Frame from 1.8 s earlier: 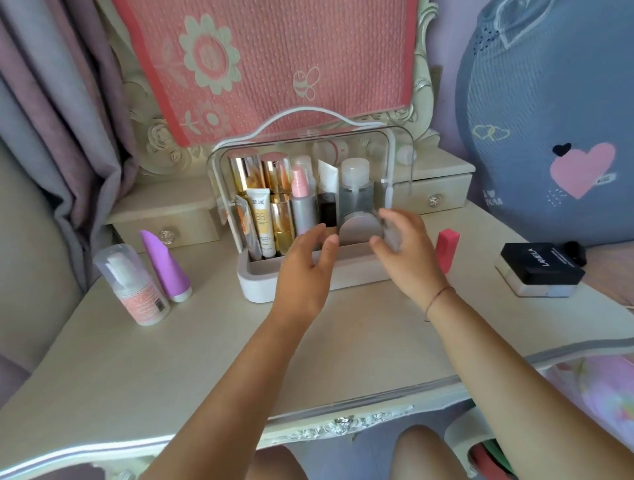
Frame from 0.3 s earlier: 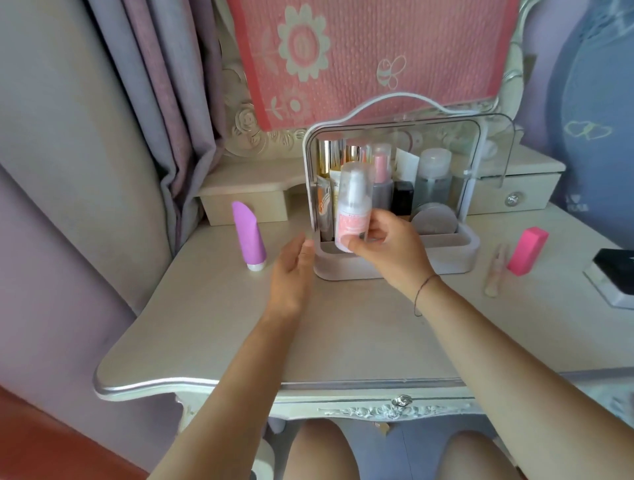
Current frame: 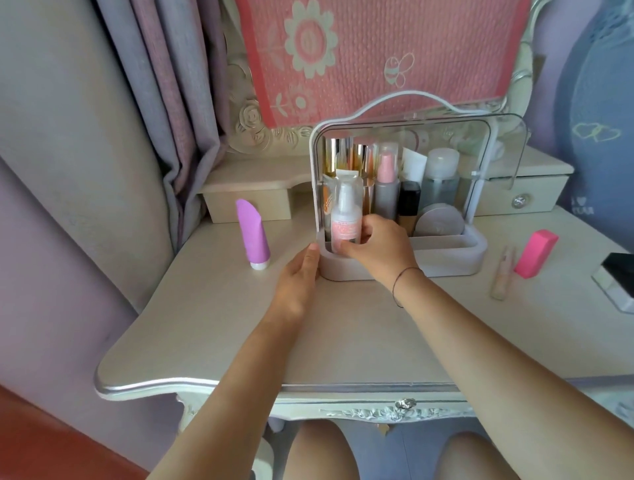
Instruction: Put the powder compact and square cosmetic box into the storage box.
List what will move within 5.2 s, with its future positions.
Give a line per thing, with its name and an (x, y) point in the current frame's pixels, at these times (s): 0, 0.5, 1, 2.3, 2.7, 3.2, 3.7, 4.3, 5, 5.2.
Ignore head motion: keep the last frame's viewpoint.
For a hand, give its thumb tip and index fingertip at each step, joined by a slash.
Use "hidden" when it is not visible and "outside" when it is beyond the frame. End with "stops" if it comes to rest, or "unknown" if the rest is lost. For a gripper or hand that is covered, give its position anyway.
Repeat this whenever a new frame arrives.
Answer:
purple tube: (254, 235) (250, 231) (266, 230) (371, 221) stops
square black-lidded cosmetic box: (618, 281) (618, 281) (618, 281) (618, 281) (618, 281) outside (599, 274) (456, 220) (453, 226) (452, 229)
left hand: (318, 242)/(338, 249) (261, 236)/(238, 232) (287, 251)/(273, 237) (334, 253)/(339, 251) (335, 255)/(337, 242) (443, 255)/(440, 244) (551, 281)/(565, 271) (437, 233)/(438, 208) (437, 224)/(431, 240) (434, 226)/(427, 255)
right hand: (332, 241)/(349, 230) (347, 247)/(350, 235) (372, 253)/(371, 235) (381, 225)/(387, 227) (406, 232)/(404, 218) (609, 287)/outside (550, 296)/(624, 263) (483, 232)/(475, 204) (472, 234)/(471, 208) (469, 236)/(469, 215)

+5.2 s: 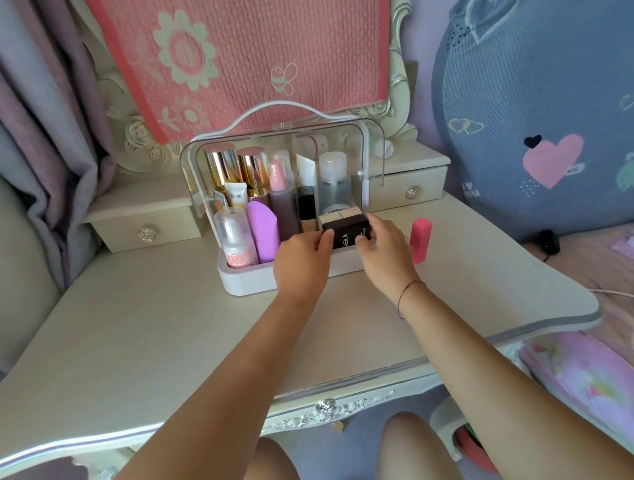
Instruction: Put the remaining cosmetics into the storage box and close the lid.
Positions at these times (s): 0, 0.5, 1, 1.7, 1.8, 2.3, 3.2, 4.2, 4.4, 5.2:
square black-lidded cosmetic box: (345, 229) (334, 236) stops
pink rectangular lipstick: (420, 240) (421, 234) (399, 214) (303, 234) (304, 235) (311, 237) stops
slim beige concealer stick: (387, 268) (387, 268) (387, 268) (387, 268) (387, 268) (387, 268) (369, 221) (295, 210) (294, 210) (294, 214)
left hand: (327, 228)/(325, 256) (315, 257)/(312, 241) (287, 280)/(284, 266) (282, 277)/(283, 267) (282, 277)/(284, 267) (282, 276)/(284, 268) (284, 276)/(287, 271) (295, 272)/(291, 254) stops
right hand: (361, 233)/(361, 213) (410, 235)/(424, 214) (400, 207)/(403, 200) (306, 228)/(300, 216) (308, 229)/(304, 218) (373, 227)/(364, 217) (397, 190)/(392, 184) (299, 181)/(299, 172) (296, 181)/(298, 176) (299, 189)/(292, 178)

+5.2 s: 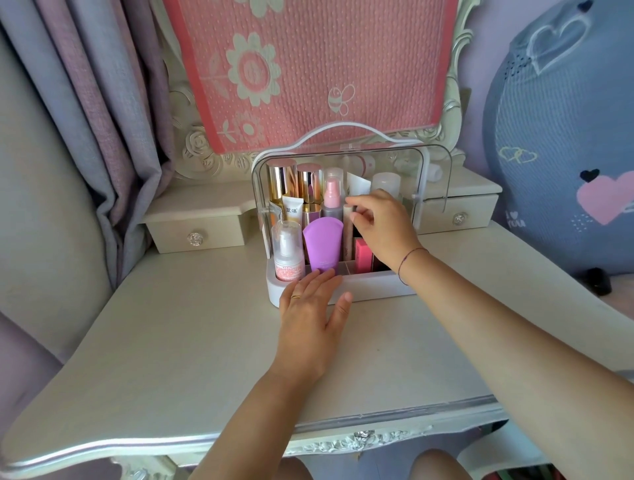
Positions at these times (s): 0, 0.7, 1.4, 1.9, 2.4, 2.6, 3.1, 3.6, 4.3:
square black-lidded cosmetic box: (380, 263) (380, 263) (398, 255) stops
left hand: (347, 291)/(342, 273) (319, 275)/(320, 263) (297, 269)/(283, 251) (297, 270)/(287, 250) (295, 270)/(286, 251) (294, 270)/(286, 251) (274, 251)/(262, 240) (246, 176)/(276, 178) (278, 256)/(265, 241)
right hand: (354, 208)/(346, 196) (386, 220)/(384, 203) (383, 255)/(395, 242) (345, 231)/(351, 216) (346, 223)/(338, 222) (346, 221)/(338, 221) (371, 220)/(366, 219) (448, 161)/(448, 144) (404, 255)/(425, 226)

